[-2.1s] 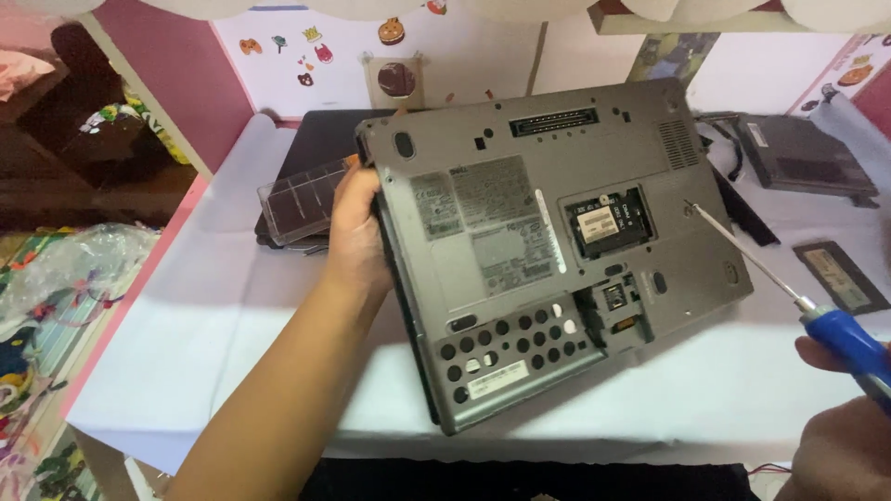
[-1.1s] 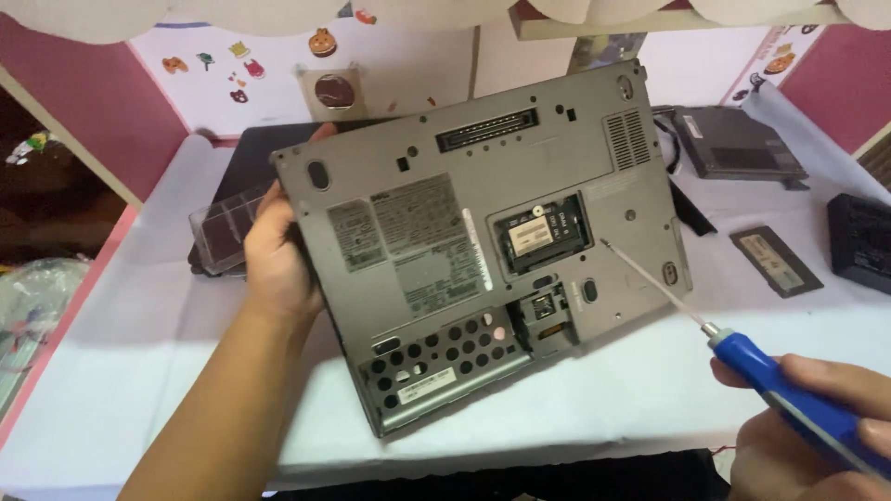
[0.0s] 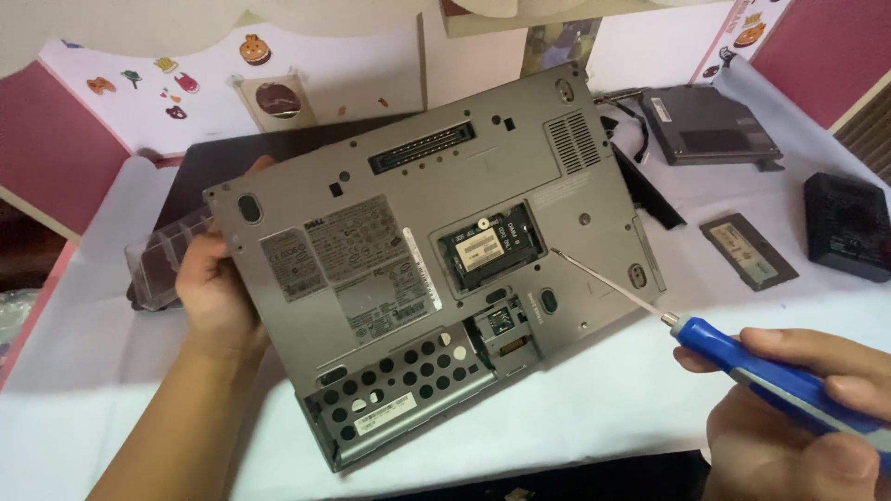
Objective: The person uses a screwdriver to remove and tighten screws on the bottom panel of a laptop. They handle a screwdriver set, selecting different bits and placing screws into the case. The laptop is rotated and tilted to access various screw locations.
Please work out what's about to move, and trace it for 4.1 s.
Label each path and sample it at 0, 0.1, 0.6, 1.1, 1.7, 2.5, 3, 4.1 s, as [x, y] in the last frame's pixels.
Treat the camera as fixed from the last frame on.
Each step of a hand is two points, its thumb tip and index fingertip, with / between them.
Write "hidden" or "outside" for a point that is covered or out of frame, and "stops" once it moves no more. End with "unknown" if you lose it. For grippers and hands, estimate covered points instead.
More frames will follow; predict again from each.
blue-handled screwdriver: [713, 345] [717, 342] [728, 311] [683, 331] [660, 316] [662, 292] [654, 295] [639, 318]
left hand: [233, 238]/[267, 162] [234, 238]/[267, 164] [246, 226]/[273, 183] [238, 215]/[266, 158] [237, 221]/[264, 157] [237, 221]/[266, 157] [240, 225]/[266, 158] [243, 230]/[271, 160]
right hand: [851, 393]/[771, 391] [855, 397]/[796, 378] [868, 350]/[820, 312] [803, 411]/[790, 363] [731, 361]/[720, 335] [730, 336]/[726, 293] [719, 350]/[702, 294] [696, 381]/[684, 332]

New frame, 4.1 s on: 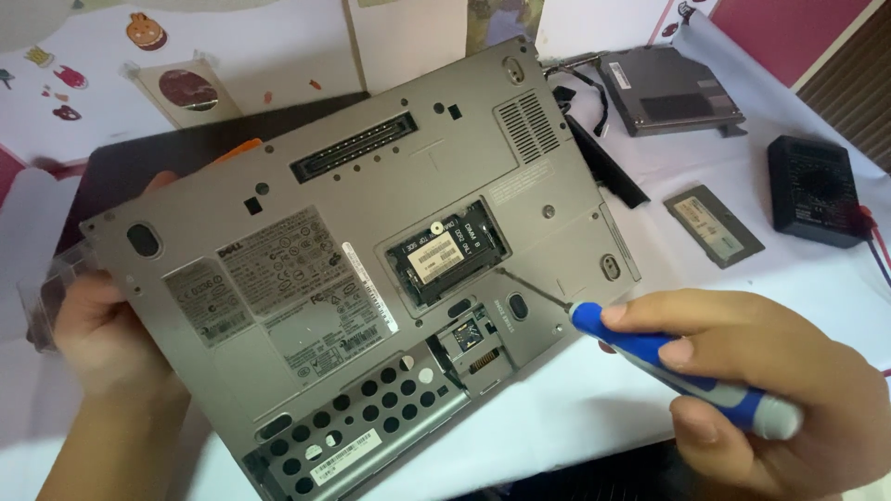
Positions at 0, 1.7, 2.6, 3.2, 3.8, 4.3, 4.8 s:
gray Dell laptop: [374, 273] [400, 282] [413, 281] [415, 271] [444, 277] stops
blue-handled screwdriver: [615, 335] [585, 252] [558, 181] [551, 167] [558, 154] [564, 148] [572, 155]
left hand: [130, 274]/[167, 182] [80, 250]/[189, 197] [202, 268]/[215, 239] [210, 272]/[172, 279] [450, 281]/[459, 192] [457, 289]/[470, 223] [486, 284]/[481, 248]
right hand: [687, 406]/[668, 350] [717, 190]/[670, 193] [654, 85]/[605, 97] [628, 74]/[589, 91] [634, 69]/[599, 83] [650, 65]/[609, 80] [664, 71]/[618, 82]

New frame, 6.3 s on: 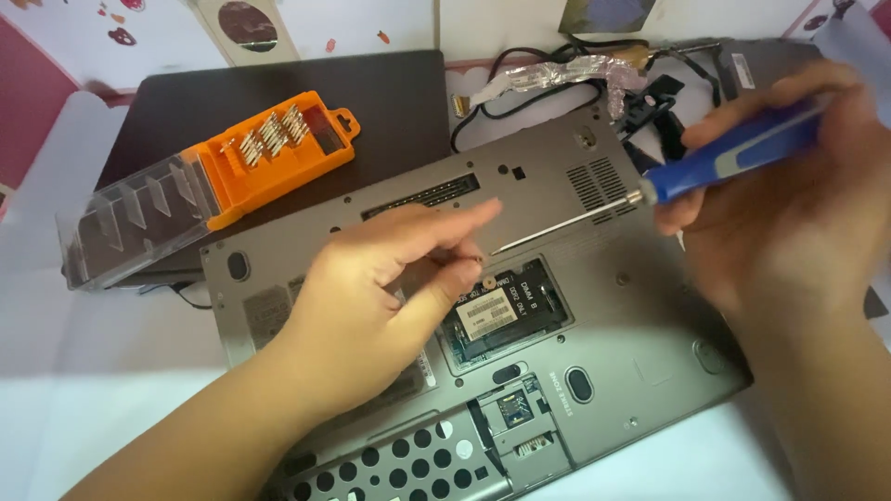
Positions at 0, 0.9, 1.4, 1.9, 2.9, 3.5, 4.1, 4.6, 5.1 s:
blue-handled screwdriver: [668, 184] [664, 205] [667, 215] [672, 207] [674, 220] [681, 211] [679, 223] [679, 226] [734, 242]
small screw: [479, 259] [489, 277] [487, 276] [489, 278] [492, 273] [493, 277] [493, 278] [490, 273] [570, 317]
left hand: [471, 269]/[493, 206] [474, 288]/[503, 220] [469, 291]/[506, 228] [468, 289]/[508, 229] [477, 288]/[505, 234] [474, 286]/[507, 240] [476, 286]/[503, 242] [475, 279]/[499, 235] [492, 314]/[520, 263]
right hand: [843, 91]/[778, 108] [816, 137]/[766, 114] [834, 185]/[813, 101] [848, 164]/[831, 90] [784, 233]/[739, 151] [809, 191]/[751, 119] [838, 210]/[810, 133] [788, 235]/[798, 143] outside/[846, 124]

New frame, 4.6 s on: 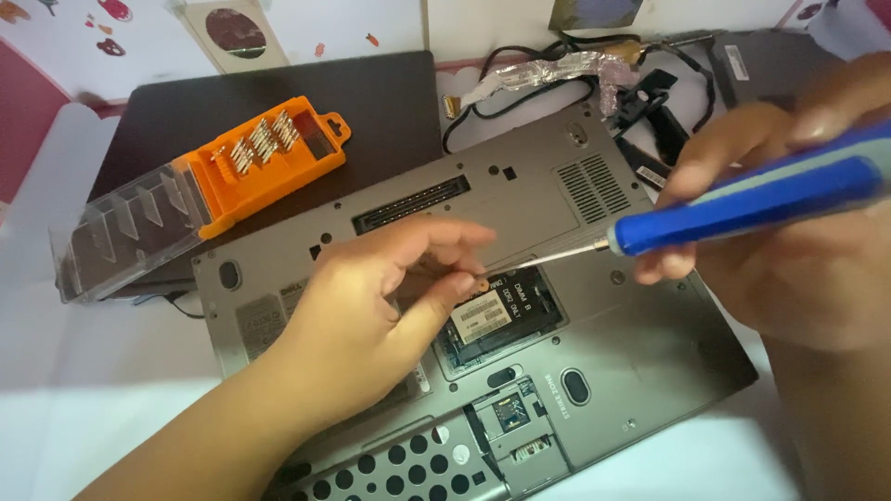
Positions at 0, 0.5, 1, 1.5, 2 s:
blue-handled screwdriver: [668, 227] [723, 242] [707, 283] [689, 286] [689, 267]
small screw: [480, 277] [560, 321] [562, 329] stops
left hand: [465, 284]/[488, 239] [482, 320]/[510, 266] [507, 379]/[526, 303] stops
right hand: [779, 234]/[787, 139] [887, 208]/[835, 119] [788, 282]/[772, 196] [750, 323]/[743, 209] [850, 178]/[746, 161]

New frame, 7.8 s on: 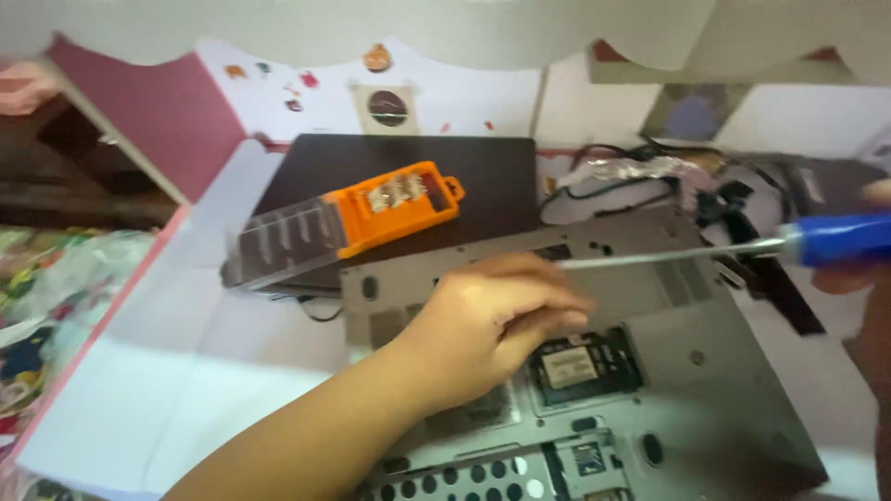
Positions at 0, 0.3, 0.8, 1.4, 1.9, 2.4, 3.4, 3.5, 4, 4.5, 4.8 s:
blue-handled screwdriver: hidden [649, 228] [630, 244] [629, 249] [627, 250] [620, 253] [698, 220] [695, 223] [719, 234] [665, 310] [667, 297]
orange bit case with clear lid: [343, 225] [343, 225] [343, 225] [338, 220] [356, 213] [386, 219] [492, 311] [496, 317] [503, 312] stops
left hand: [567, 315]/[587, 304] [378, 201]/[417, 178] [278, 225]/[317, 211] [368, 244]/[329, 185] [399, 232]/[352, 194] [427, 250]/[386, 193] [532, 392]/[499, 255] [532, 400]/[506, 257] [547, 393]/[513, 254] stops

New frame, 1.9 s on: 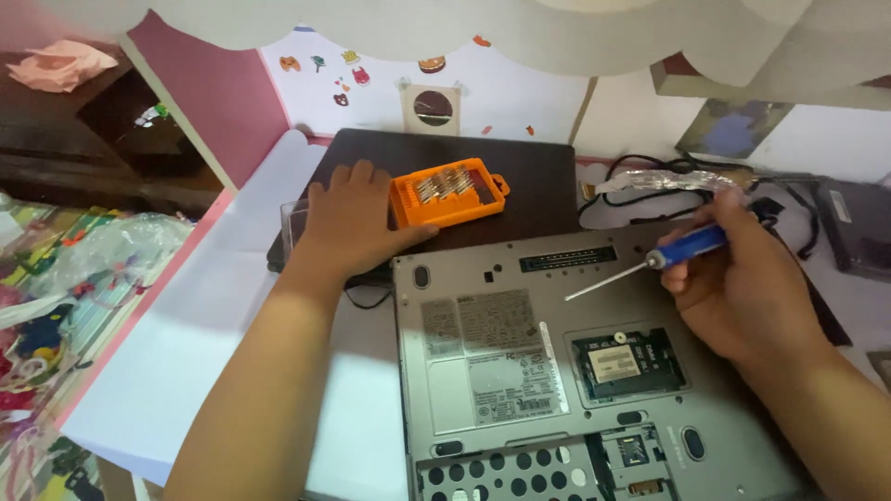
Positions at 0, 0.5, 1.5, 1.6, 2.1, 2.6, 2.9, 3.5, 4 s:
blue-handled screwdriver: [663, 256] [657, 259] [735, 231] [731, 234] [762, 244] [713, 312] [715, 300] [698, 298] [710, 247]
orange bit case with clear lid: [395, 207] [424, 215] [533, 308] [537, 313] [546, 308] [548, 309] [547, 310] [547, 310] [467, 216]
left hand: [436, 229]/[389, 189] [463, 247]/[422, 191] [568, 389]/[541, 254] [568, 396]/[549, 256] [583, 390]/[559, 253] [577, 391]/[563, 252] [579, 396]/[562, 252] [577, 399]/[560, 251] [503, 278]/[463, 176]
right hand: [724, 189]/[694, 225] [728, 193]/[699, 221] [866, 184]/[814, 211] [846, 186]/[803, 213] [849, 226]/[834, 210] [772, 304]/[801, 264] [768, 285]/[789, 253] [760, 275]/[771, 245] [781, 214]/[781, 217]

